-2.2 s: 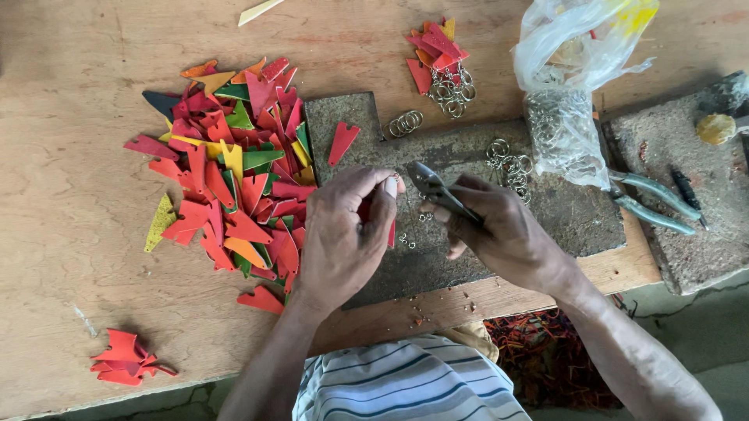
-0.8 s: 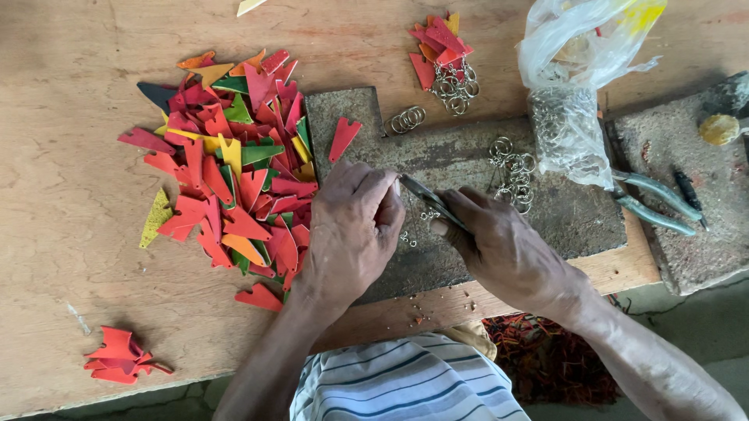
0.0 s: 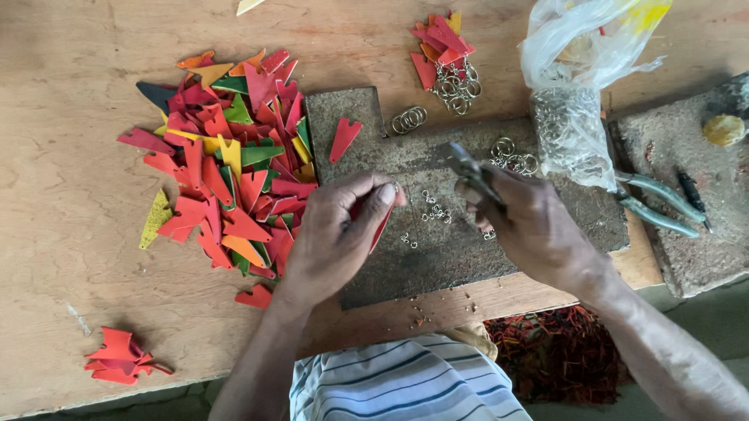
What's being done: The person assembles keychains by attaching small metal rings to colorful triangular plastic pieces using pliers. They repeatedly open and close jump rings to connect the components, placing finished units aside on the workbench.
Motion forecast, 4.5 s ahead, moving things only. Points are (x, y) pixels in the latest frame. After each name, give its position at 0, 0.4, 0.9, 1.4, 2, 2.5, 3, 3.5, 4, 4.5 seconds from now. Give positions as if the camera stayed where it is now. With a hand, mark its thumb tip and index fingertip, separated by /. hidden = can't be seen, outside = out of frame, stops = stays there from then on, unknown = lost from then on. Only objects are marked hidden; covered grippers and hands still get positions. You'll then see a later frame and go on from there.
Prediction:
dark metal pliers: (475, 177) (462, 196) (441, 201) (455, 173) (524, 141) (503, 49) (422, 143) (418, 153) (427, 153) (427, 153)
red triangular piece: (377, 225) (389, 239) (396, 229) (402, 220) (477, 175) (492, 80) (460, 66) stops
red triangular piece: (344, 137) (344, 137) (344, 137) (344, 137) (344, 137) (344, 137) (343, 132) (355, 155) (384, 175) (393, 195)
left hand: (395, 188)/(402, 197) (415, 211)/(412, 226) (418, 219)/(415, 211) (409, 194)/(413, 180) (428, 205)/(427, 173) (407, 206)/(409, 172) (360, 187)/(350, 156) (358, 185)/(346, 170) (374, 193)/(373, 188) (396, 201)/(390, 189)
right hand: (478, 192)/(470, 194) (439, 213)/(440, 201) (425, 219)/(429, 199) (425, 229)/(427, 187) (506, 165)/(504, 153) (512, 54)/(505, 62) (431, 164)/(431, 128) (431, 185)/(426, 162) (428, 227)/(420, 216) (445, 199)/(427, 203)

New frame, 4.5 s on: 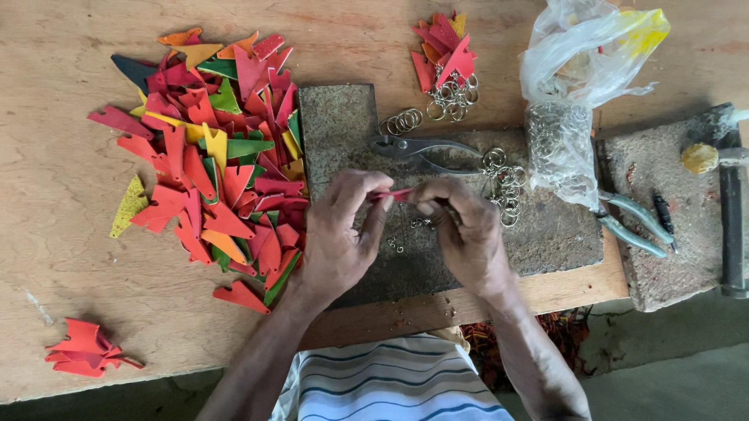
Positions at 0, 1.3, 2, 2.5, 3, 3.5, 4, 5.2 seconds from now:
red triangular piece: (392, 194) (389, 210) (387, 214) (413, 215) (417, 237) (430, 239) (425, 238) (408, 236)
metal key ring with chain: hidden hidden hidden hidden hidden (510, 205) (495, 182) (471, 197)
left hand: (390, 198)/(386, 185) (408, 217)/(403, 203) (406, 219)/(402, 208) (403, 216)/(406, 209) (423, 218)/(424, 215) (430, 218)/(431, 213) (426, 217)/(432, 210) (420, 208)/(423, 204)
right hand: (438, 198)/(421, 201) (417, 206)/(422, 185) (416, 217)/(419, 205) (424, 211)/(428, 205) (435, 216)/(440, 207) (511, 197)/(498, 197) (484, 195)/(483, 176) (481, 182)/(474, 185)

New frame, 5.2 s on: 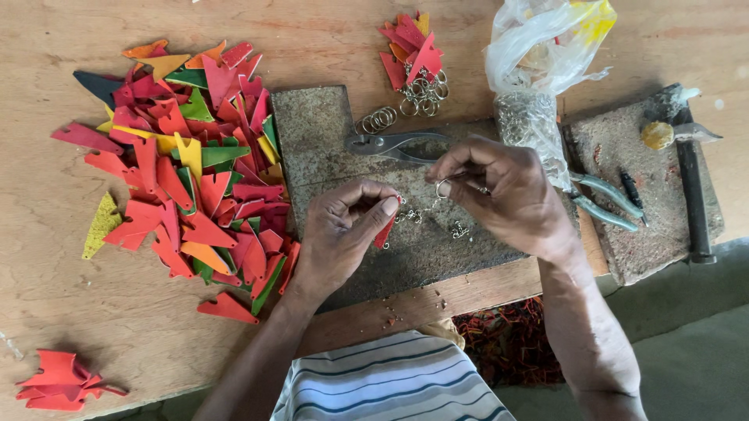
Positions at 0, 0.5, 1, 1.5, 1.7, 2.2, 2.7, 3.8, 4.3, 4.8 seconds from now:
dark metal pliers: (394, 145) (394, 145) (394, 145) (394, 145) (394, 145) (394, 145) (394, 145) (394, 143) (449, 220) (413, 253)
red triangular piece: (385, 229) (388, 235) (389, 236) (389, 228) (389, 228) (394, 241) (404, 237) (388, 202) (363, 204) hidden
metal key ring with chain: (442, 191) (428, 184) (421, 182) (460, 165) (400, 189) hidden hidden hidden hidden hidden
left hand: (395, 205)/(398, 201) (399, 209)/(403, 202) (399, 212)/(404, 205) (391, 209)/(398, 199) (394, 212)/(397, 205) (402, 220)/(411, 207) (407, 233)/(410, 214) (384, 197)/(388, 180) (377, 197)/(378, 174) (380, 211)/(396, 188)
right hand: (450, 176)/(444, 179) (432, 184)/(430, 167) (421, 181)/(420, 163) (433, 173)/(418, 141) (403, 206)/(401, 197) (408, 216)/(413, 203) (408, 219)/(412, 206) (403, 164)/(403, 132) (455, 238)/(424, 240) (427, 263)/(387, 259)

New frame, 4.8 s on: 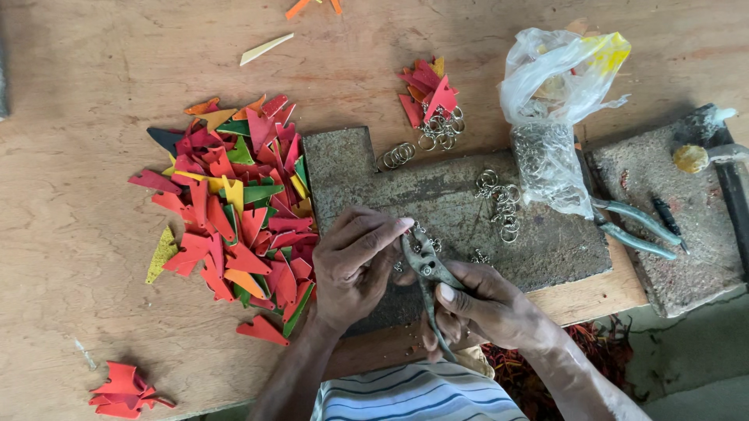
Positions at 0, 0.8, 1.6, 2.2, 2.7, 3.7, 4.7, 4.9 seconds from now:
dark metal pliers: (432, 278) (437, 276) (448, 281) (457, 278) (468, 257) (447, 203) (472, 186) (473, 217)
red triangular piece: hidden hidden hidden hidden (384, 258) (434, 249) (423, 244) (421, 242)
left hand: (397, 238)/(407, 218) (402, 240)/(408, 221) (398, 247)/(416, 229) (397, 261)/(419, 232) (405, 242)/(408, 225) (429, 264)/(433, 244) (423, 255)/(424, 239) (415, 246)/(416, 232)
right hand: (445, 288)/(408, 284) (443, 285)/(433, 309) (462, 287)/(434, 304) (476, 283)/(463, 315) (475, 282)/(451, 284) (448, 242)/(445, 226) (445, 237)/(450, 225) (464, 223)/(460, 233)

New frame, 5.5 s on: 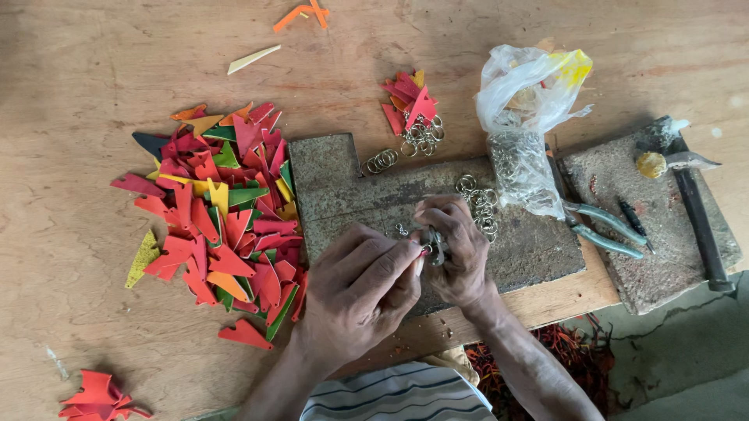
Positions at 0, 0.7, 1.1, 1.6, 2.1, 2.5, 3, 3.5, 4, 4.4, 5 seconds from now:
dark metal pliers: (437, 246) (439, 246) (437, 244) (454, 206) (421, 212) (409, 204) (384, 200) stops
red triangular piece: (423, 251) (427, 259) (424, 256) (404, 242) (368, 239) (411, 231) (444, 136) (417, 122) (387, 107) stops
green and yellow triangular piece: (287, 175) (287, 175) (287, 175) (287, 175) (287, 175) (287, 175) (287, 175) (287, 175) (289, 178) (329, 155) (374, 220)
left hand: (418, 262)/(416, 239) (421, 271)/(420, 249) (420, 268)/(416, 247) (402, 258)/(398, 237) (391, 224)/(385, 211) (409, 238)/(399, 224) (395, 236)/(395, 216) (385, 241)/(387, 219) (385, 243)/(373, 227) (338, 211)/(327, 195) (369, 218)/(364, 219)
right hand: (412, 228)/(420, 213) (412, 223)/(426, 216) (408, 223)/(422, 213) (447, 227)/(456, 231) (421, 236)/(432, 210) (414, 242)/(415, 208) (461, 133)/(450, 126) (422, 78)/(419, 66) (299, 182)/(283, 169) (350, 153)/(348, 152) (394, 273)/(392, 265)

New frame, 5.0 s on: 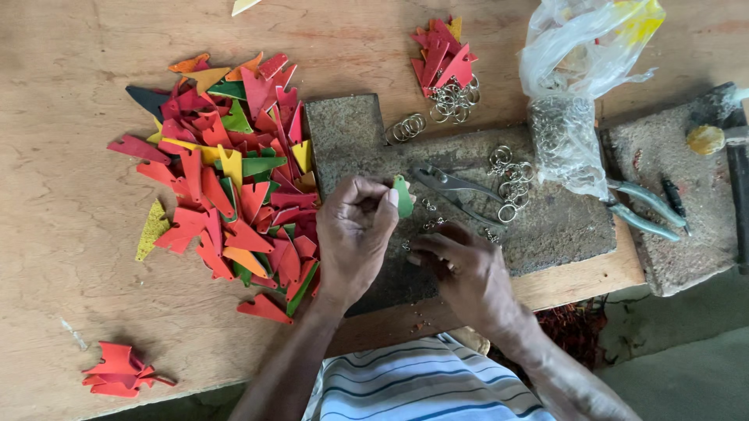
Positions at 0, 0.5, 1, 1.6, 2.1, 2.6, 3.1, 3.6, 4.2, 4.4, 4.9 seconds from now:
green and yellow triangular piece: (403, 198) (402, 193) (394, 198) (392, 205) (392, 214) (414, 214) (413, 235) (414, 233) (428, 234) stops
metal key ring with chain: hidden hidden hidden hidden hidden hidden hidden (503, 157) (506, 158) (504, 159) (499, 172)
left hand: (395, 194)/(389, 195) (404, 194)/(400, 186) (407, 203)/(406, 185) (410, 207)/(405, 193) (419, 215)/(407, 207) (410, 208)/(411, 203) (421, 221)/(424, 222) (423, 215)/(425, 212) (431, 221)/(438, 217) stops
right hand: (417, 252)/(415, 244) (446, 234)/(439, 238) (436, 200)/(432, 190) (425, 201)/(436, 175) (421, 212)/(422, 200) (437, 200)/(440, 203) (434, 208)/(436, 208) (452, 204)/(457, 171) (520, 162)/(512, 151) (501, 175)/(494, 160) (492, 173)/(487, 172)

